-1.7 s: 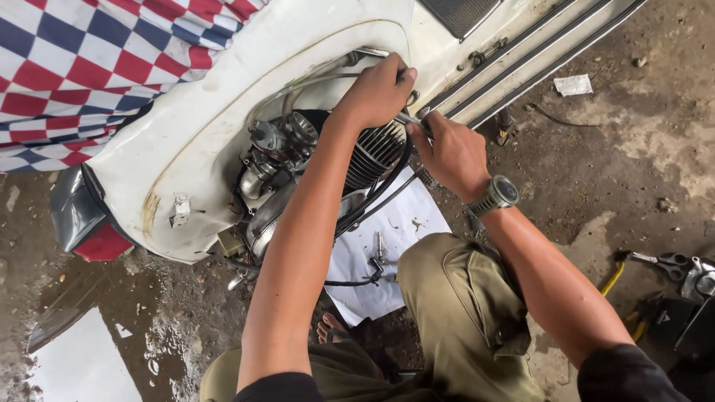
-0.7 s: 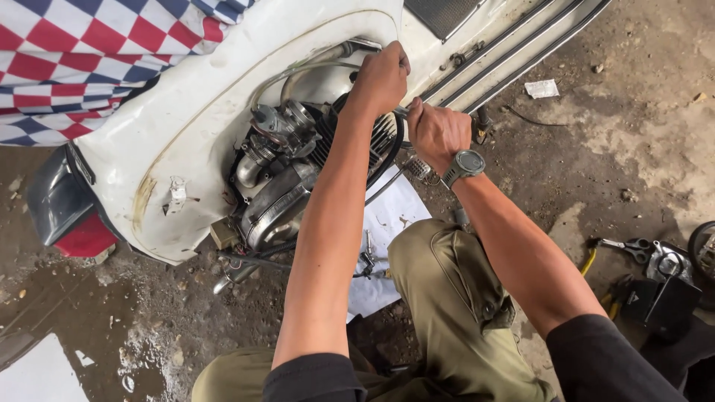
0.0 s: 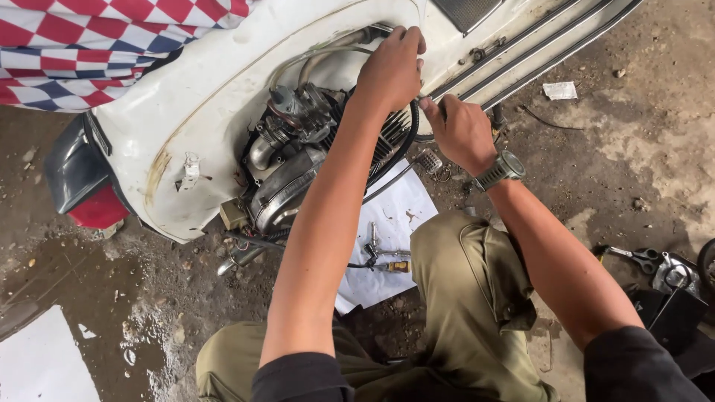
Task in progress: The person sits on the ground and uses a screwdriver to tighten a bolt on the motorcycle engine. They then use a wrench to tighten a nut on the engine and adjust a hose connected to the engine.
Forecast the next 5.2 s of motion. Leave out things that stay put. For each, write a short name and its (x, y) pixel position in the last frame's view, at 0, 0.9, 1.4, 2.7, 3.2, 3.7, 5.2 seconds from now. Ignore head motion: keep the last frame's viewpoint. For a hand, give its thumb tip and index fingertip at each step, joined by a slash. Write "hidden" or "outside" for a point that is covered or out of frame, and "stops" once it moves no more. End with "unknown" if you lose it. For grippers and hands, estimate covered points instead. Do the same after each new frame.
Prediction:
chrome T-shaped socket wrench: (422, 100) (408, 237) (400, 242) stops
black spark plug cable with cap: (352, 265) (309, 250) (335, 170) (327, 136) (330, 136) (335, 136) (288, 166)
left hand: (416, 62)/(417, 55) (347, 260)/(349, 263) (323, 182)/(319, 173) (315, 151)/(310, 143) (313, 147)/(314, 148) (304, 142)/(314, 149) (237, 219)/(249, 194)
right hand: (424, 103)/(449, 124) (418, 240)/(421, 230) (402, 161)/(413, 129) (407, 79)/(390, 72) (403, 80)/(386, 74) (401, 80)/(384, 75) (343, 132)/(319, 130)

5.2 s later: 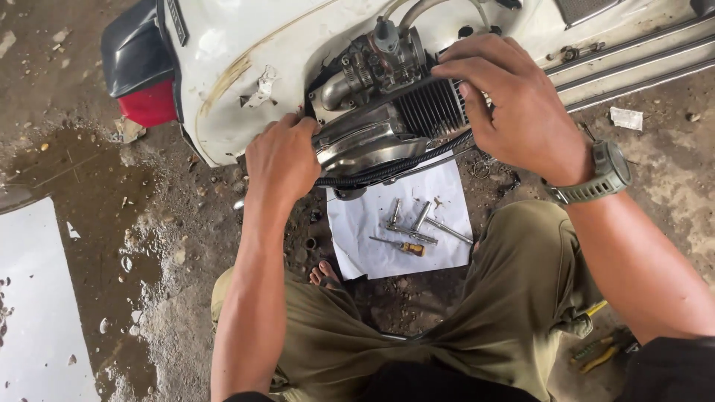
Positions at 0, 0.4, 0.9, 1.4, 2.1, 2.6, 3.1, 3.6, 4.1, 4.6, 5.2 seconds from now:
black spark plug cable with cap: (369, 108) (373, 103) (370, 89) stops
left hand: (297, 151)/(314, 128) (326, 124)/(331, 108) (420, 247)/(421, 236) (413, 252)/(413, 233) (424, 267)/(424, 243) (422, 264)/(416, 244) (423, 261)/(414, 238) (418, 260)/(415, 234) (416, 259)/(407, 242) (424, 267)/(413, 247) (429, 281)/(416, 261)
right hand: (462, 82)/(437, 73) (482, 99)/(462, 80) (428, 203)/(410, 203) (432, 221)/(428, 209) (439, 212)/(436, 201) (430, 152)/(433, 96) (434, 222)/(434, 197) (433, 212)/(441, 203) (445, 134)/(424, 98) (465, 182)/(469, 181) (558, 149)/(544, 149)

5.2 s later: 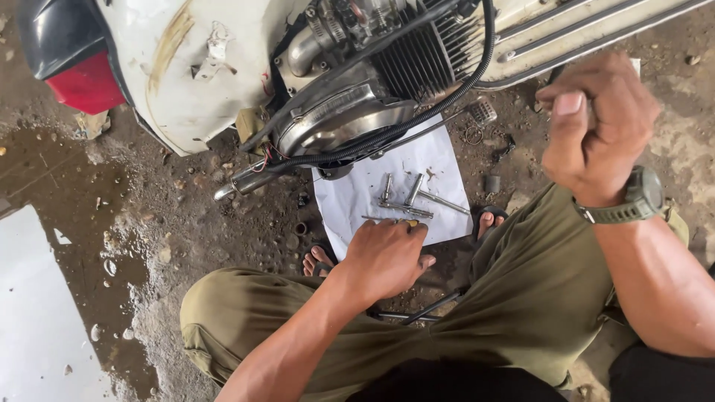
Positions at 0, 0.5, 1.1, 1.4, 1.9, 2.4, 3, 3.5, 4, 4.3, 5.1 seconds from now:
chrome ratchet wrench with socket: (404, 208) (404, 208) (408, 210) (400, 214) (403, 200) (465, 129) (457, 126) (447, 126) (443, 125) (455, 125) (435, 124)
left hand: (430, 259)/(415, 239) (455, 249)/(443, 234) (397, 213)/(382, 210) (389, 201)/(371, 206) (404, 186)/(396, 186) (405, 166)/(406, 163) (394, 173)/(396, 170) (396, 176)/(397, 171) (397, 173)/(395, 168) (394, 177)/(393, 172) (406, 174)/(405, 166)
right hand: (575, 94)/(555, 97) (684, 187)/(641, 165) (463, 204)/(462, 197) (451, 207)/(451, 199) (418, 217)/(420, 206) (470, 142)/(464, 136) (473, 122)/(468, 120) (467, 124)/(460, 122) (466, 124)/(458, 120) (467, 117)/(461, 118) (465, 118)/(459, 113)

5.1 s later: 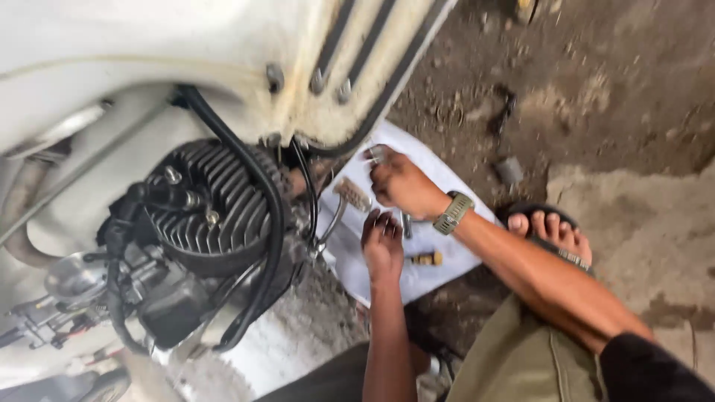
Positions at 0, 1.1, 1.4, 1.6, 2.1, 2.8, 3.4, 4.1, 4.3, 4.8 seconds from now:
chrome ratchet wrench with socket: (375, 156) (395, 198) (402, 199) (398, 190) (429, 224) (404, 199) stops
left hand: (382, 223)/(378, 212) (376, 228)/(374, 223) (397, 225)/(387, 221) (401, 224)/(389, 217) (408, 231)/(388, 219) (362, 320)/(360, 280) outside/(220, 401) outside/(265, 380) outside/(264, 386) outside/(264, 395)
right hand: (373, 169)/(363, 166) (411, 222)/(405, 210) (423, 217)/(410, 207) (424, 202)/(417, 191) (389, 221)/(390, 225) (259, 366)/(262, 313) outside outside outside outside

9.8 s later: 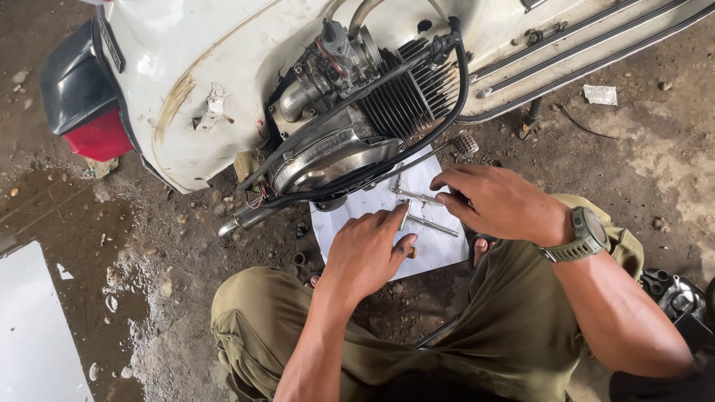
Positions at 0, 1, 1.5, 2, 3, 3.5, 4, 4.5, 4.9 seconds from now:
small black box: hidden hidden hidden hidden hidden outside (689, 341) outside outside
left hand: (410, 237)/(405, 207) (407, 220)/(398, 207) (406, 221)/(399, 206) (408, 222)/(399, 206) (401, 221)/(398, 202) (457, 239)/(469, 228) (598, 314)/(609, 291) (596, 309)/(603, 287) (548, 273)/(547, 270)
right hand: (439, 196)/(432, 180) (439, 196)/(433, 181) (439, 195)/(434, 179) (440, 196)/(434, 181) (436, 189)/(432, 175) (613, 234)/(623, 213) (641, 331)/(689, 341) (613, 281)/(660, 273) (674, 284)/(697, 257)

